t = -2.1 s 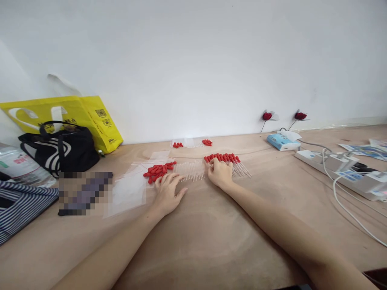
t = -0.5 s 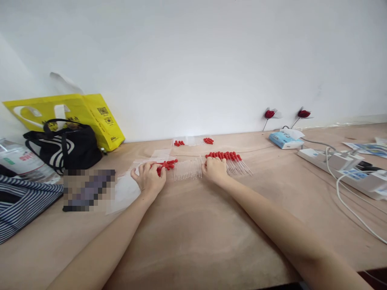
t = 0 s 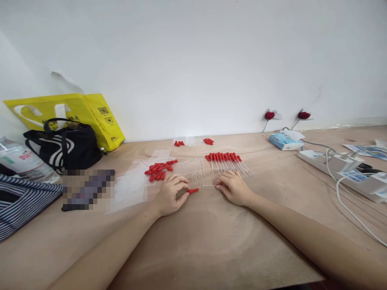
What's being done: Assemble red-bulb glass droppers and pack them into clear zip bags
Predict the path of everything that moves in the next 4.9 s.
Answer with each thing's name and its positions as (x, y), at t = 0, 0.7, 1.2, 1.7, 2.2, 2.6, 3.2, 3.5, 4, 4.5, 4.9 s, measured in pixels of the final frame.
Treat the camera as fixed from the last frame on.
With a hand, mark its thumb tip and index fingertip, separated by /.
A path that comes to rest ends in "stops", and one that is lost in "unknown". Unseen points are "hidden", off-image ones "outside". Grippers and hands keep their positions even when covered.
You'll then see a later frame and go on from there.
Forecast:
red rubber bulb: (193, 191) (193, 185) (194, 184) (195, 191) (196, 194) (193, 189) (205, 157) stops
clear glass dropper tube: (209, 186) (208, 184) (204, 186) (203, 191) (203, 193) (201, 189) (209, 165) hidden hidden hidden hidden
red rubber bulb: hidden hidden hidden hidden hidden hidden hidden hidden hidden (173, 158) (189, 190)
clear glass dropper tube: hidden hidden hidden hidden hidden hidden hidden hidden (202, 170) (203, 167) (205, 190)
left hand: (187, 192)/(191, 192) (193, 186)/(195, 186) (193, 185)/(197, 184) (196, 191)/(199, 193) (199, 195)/(200, 196) (195, 190)/(195, 192) (170, 175)/(165, 164) (169, 174)/(167, 167) (168, 160)/(173, 160) (174, 161)/(176, 162) (191, 191)/(192, 191)
right hand: (218, 186)/(218, 187) (213, 185)/(213, 187) (209, 188)/(208, 190) (211, 191)/(206, 194) (208, 194)/(207, 195) (208, 191)/(205, 190) (211, 165)/(211, 169) (210, 168)/(211, 170) (206, 166)/(207, 168) (205, 166)/(207, 166) (214, 188)/(218, 188)

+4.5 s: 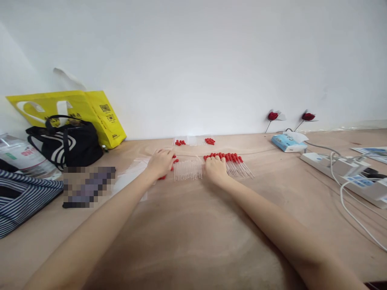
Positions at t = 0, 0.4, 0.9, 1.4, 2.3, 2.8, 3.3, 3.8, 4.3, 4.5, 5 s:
red rubber bulb: (174, 157) (189, 191) (191, 191) (192, 188) (192, 193) (192, 194) (190, 193) (188, 188) (207, 159) (207, 158) hidden
clear glass dropper tube: (203, 168) (205, 191) (203, 192) (201, 188) (199, 192) (198, 194) (199, 193) (199, 190) (211, 166) (210, 165) hidden
left hand: (175, 161)/(176, 161) (191, 192)/(192, 192) (190, 191)/(193, 190) (190, 190)/(195, 187) (193, 193)/(195, 195) (194, 194)/(196, 195) (192, 194)/(193, 196) (189, 190)/(191, 182) (179, 184)/(177, 168) (177, 181)/(174, 169) (175, 158)/(176, 161)
right hand: (206, 166)/(208, 166) (214, 189)/(218, 189) (209, 191)/(209, 192) (209, 187)/(209, 190) (210, 194)/(203, 195) (205, 194)/(200, 194) (206, 194)/(206, 196) (206, 190)/(205, 192) (211, 164)/(211, 164) (210, 165)/(212, 165) (203, 166)/(205, 169)

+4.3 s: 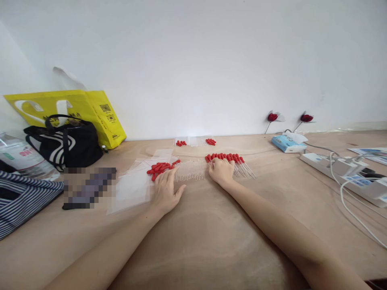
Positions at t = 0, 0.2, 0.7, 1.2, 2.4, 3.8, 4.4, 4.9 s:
red rubber bulb: (177, 162) (177, 162) (178, 161) (178, 152) (196, 188) (196, 194) (208, 160) (208, 159)
clear glass dropper tube: hidden hidden (202, 169) (201, 167) (206, 187) (202, 193) (212, 169) (211, 166)
left hand: (182, 184)/(180, 168) (179, 181)/(176, 169) (177, 158)/(177, 161) (180, 156)/(180, 155) (194, 189)/(196, 189) (199, 195)/(200, 198) (186, 184)/(185, 173) (185, 186)/(186, 180)
right hand: (213, 164)/(213, 164) (212, 165)/(214, 165) (205, 167)/(207, 169) (205, 166)/(206, 168) (214, 189)/(211, 190) (208, 193)/(204, 195) (215, 170)/(212, 167) (212, 165)/(213, 161)

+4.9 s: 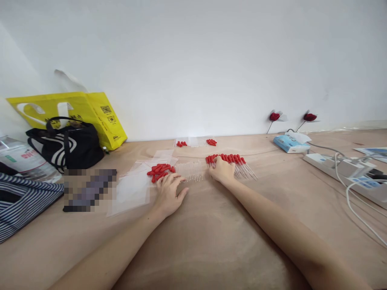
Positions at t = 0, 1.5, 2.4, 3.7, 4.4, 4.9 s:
red rubber bulb: hidden (174, 166) (195, 193) (198, 195) (200, 197) (195, 193)
clear glass dropper tube: hidden (201, 170) (211, 192) (203, 196) (204, 197) (201, 194)
left hand: (186, 188)/(186, 181) (173, 169)/(173, 169) (194, 193)/(196, 194) (198, 195)/(201, 198) (200, 197)/(202, 199) (197, 193)/(198, 189)
right hand: (213, 166)/(214, 162) (204, 168)/(206, 171) (216, 191)/(217, 192) (211, 199)/(207, 200) (207, 197)/(206, 198) (207, 195)/(206, 196)

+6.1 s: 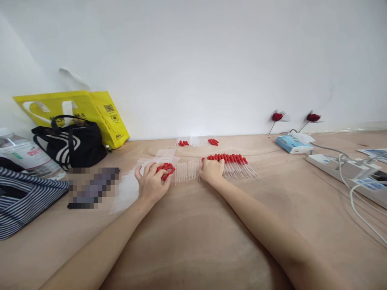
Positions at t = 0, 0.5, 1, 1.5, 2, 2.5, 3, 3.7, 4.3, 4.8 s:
red rubber bulb: (164, 176) (195, 195) (198, 193) (199, 190) (198, 189) (200, 196) (201, 199) (201, 172) (206, 160) (206, 160)
clear glass dropper tube: (200, 169) (205, 166) (212, 192) (212, 190) (208, 191) (207, 196) (208, 198) (210, 180) (209, 166) hidden
left hand: (171, 175)/(169, 176) (192, 197)/(192, 195) (198, 194)/(200, 194) (198, 192)/(201, 192) (198, 191)/(201, 191) (201, 196)/(203, 198) (203, 200)/(203, 202) (189, 186)/(188, 174) (168, 176)/(165, 176) (167, 175)/(165, 176)
right hand: (204, 167)/(205, 168) (209, 168)/(210, 168) (221, 195)/(224, 191) (220, 189)/(221, 192) (215, 193)/(214, 196) (216, 197)/(213, 199) (212, 198)/(211, 201) (214, 182)/(212, 183) (207, 165)/(209, 167) (201, 168)/(202, 169)

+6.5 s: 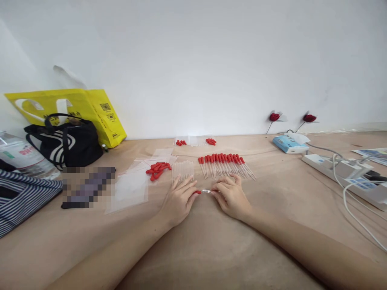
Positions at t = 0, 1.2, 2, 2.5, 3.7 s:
red rubber bulb: (198, 192) (197, 197) (197, 167) (201, 162) (201, 160)
clear glass dropper tube: (207, 191) (203, 196) (206, 176) (205, 169) (204, 170)
left hand: (197, 194)/(199, 193) (198, 197)/(202, 198) (184, 184)/(181, 170) (164, 174)/(162, 172) (191, 193)/(191, 193)
right hand: (214, 191)/(213, 194) (211, 197)/(205, 198) (212, 181)/(210, 182) (207, 168)/(208, 167) (208, 177)/(210, 177)

